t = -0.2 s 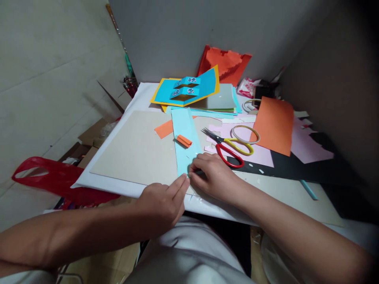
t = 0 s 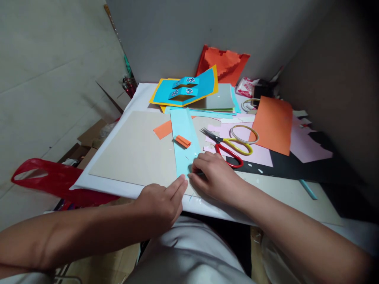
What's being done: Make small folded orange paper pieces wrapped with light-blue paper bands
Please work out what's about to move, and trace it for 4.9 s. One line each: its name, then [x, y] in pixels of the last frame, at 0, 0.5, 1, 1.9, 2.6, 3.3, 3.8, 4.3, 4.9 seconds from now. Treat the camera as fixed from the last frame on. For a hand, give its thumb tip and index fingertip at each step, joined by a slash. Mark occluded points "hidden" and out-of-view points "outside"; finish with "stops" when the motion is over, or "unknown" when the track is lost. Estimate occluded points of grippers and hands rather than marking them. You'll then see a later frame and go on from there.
long light-blue paper sheet: [185, 136] [185, 136] [185, 136] [185, 136] [185, 136] [185, 136] [192, 152] [192, 149] [208, 128]
small folded orange paper piece: [182, 141] [182, 141] [182, 141] [182, 141] [182, 141] [182, 141] [191, 147] [168, 132] [156, 136]
left hand: [178, 201]/[185, 189] [170, 199]/[173, 199] [170, 197]/[183, 187] [169, 192]/[180, 181] [174, 183]/[184, 171] [175, 190]/[185, 172] [180, 155]/[191, 142] [165, 135]/[159, 136] [158, 140]/[154, 129]
right hand: [192, 173]/[194, 176] [198, 171]/[204, 175] [204, 170]/[210, 169] [180, 216]/[187, 177] [175, 228]/[186, 178] [203, 176]/[197, 177] [215, 180]/[212, 186] [230, 188]/[222, 192] [268, 171]/[272, 171]

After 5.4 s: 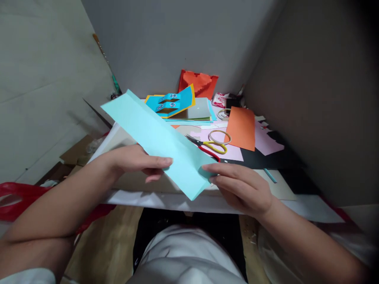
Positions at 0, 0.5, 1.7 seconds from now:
long light-blue paper sheet: [160, 142] [127, 120] [126, 136]
red and yellow scissors: [210, 148] [207, 150] [214, 126]
left hand: [175, 161]/[155, 178] [173, 131]/[171, 149] [177, 145]/[176, 162]
right hand: [219, 182]/[208, 183] [216, 153]/[212, 153] [190, 140]/[201, 139]

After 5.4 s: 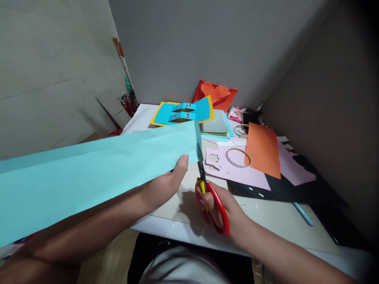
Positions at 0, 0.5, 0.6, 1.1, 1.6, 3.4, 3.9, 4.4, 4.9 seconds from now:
long light-blue paper sheet: hidden hidden hidden [110, 172] [110, 171] [122, 165] [153, 160] [159, 159] [164, 165]
red and yellow scissors: [208, 189] [208, 188] [208, 188] [209, 187] [209, 186] [207, 185] [207, 180] [219, 169] [225, 164]
right hand: [204, 191]/[202, 205] [200, 191]/[204, 204] [200, 190]/[204, 205] [202, 187]/[204, 202] [203, 184]/[201, 200] [200, 175]/[203, 198] [203, 169]/[203, 195] [215, 159]/[212, 182] [227, 168]/[236, 175]

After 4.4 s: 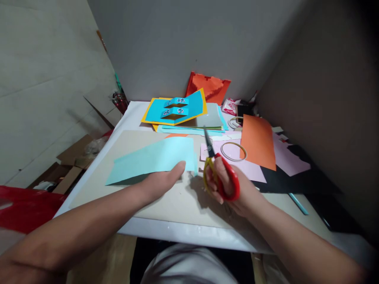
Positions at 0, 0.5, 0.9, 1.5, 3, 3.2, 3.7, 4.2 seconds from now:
long light-blue paper sheet: [153, 159] [158, 166] [148, 193] [239, 141] [228, 145] stops
red and yellow scissors: [217, 166] [222, 159] [222, 165] stops
left hand: [183, 160]/[181, 172] [188, 171]/[186, 168] unknown
right hand: [213, 155]/[211, 179] [224, 163]/[233, 170] [205, 186]/[201, 177] [273, 140]/[276, 136] [240, 159]/[235, 155] [206, 175]/[198, 172] [234, 156]/[230, 155] [245, 159]/[239, 165]

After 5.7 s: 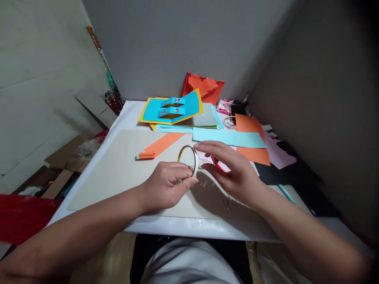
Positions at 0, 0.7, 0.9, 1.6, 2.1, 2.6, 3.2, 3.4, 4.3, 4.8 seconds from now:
thin tape roll: [188, 161] [187, 161] [194, 161] [201, 167] [198, 163] [199, 170] [195, 186] [192, 174] [187, 169] [187, 164]
left hand: [197, 178]/[192, 190] [190, 178]/[193, 186] [195, 181]/[196, 189] [196, 179]/[204, 182] [195, 175]/[202, 180] [195, 174]/[202, 180] [196, 173]/[199, 186] [183, 158]/[188, 157] [201, 180]/[201, 191] [192, 171]/[192, 185]
right hand: [207, 164]/[195, 149] [210, 176]/[195, 174] [212, 173]/[195, 170] [212, 170]/[200, 169] [208, 170]/[205, 159] [212, 170]/[209, 171] [205, 190]/[206, 186] [206, 170]/[207, 166] [205, 169]/[206, 170] [219, 158]/[219, 160]

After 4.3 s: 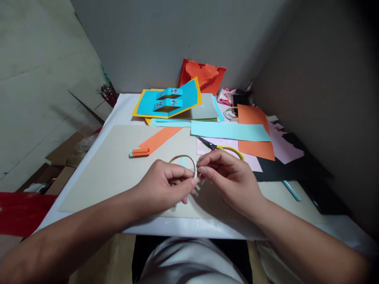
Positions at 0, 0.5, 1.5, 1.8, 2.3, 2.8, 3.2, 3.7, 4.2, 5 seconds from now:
thin tape roll: [181, 168] [181, 162] [179, 160] [178, 159] [236, 172] [198, 167] [228, 155] [220, 155] hidden hidden
narrow light-blue paper band: [183, 163] [183, 163] [183, 163] [183, 163] [183, 163] [183, 163] [183, 163] [183, 163] [181, 169] [195, 172]
short piece of white tape: hidden hidden hidden hidden [160, 134] [180, 168] [181, 156] [179, 153] hidden hidden
left hand: [196, 181]/[196, 193] [186, 170]/[186, 185] [178, 170]/[182, 181] [179, 167]/[181, 182] [159, 147]/[166, 158] [183, 160]/[190, 164] [169, 157]/[176, 160] [171, 166]/[175, 168] [182, 162]/[184, 160] [193, 178]/[192, 194]
right hand: [200, 168]/[202, 170] [216, 156]/[217, 158] [222, 164]/[221, 165] [222, 170]/[220, 172] [236, 174]/[239, 178] [214, 161]/[212, 144] [201, 163]/[202, 151] [184, 162]/[184, 150] [190, 156]/[198, 144] [194, 173]/[196, 158]

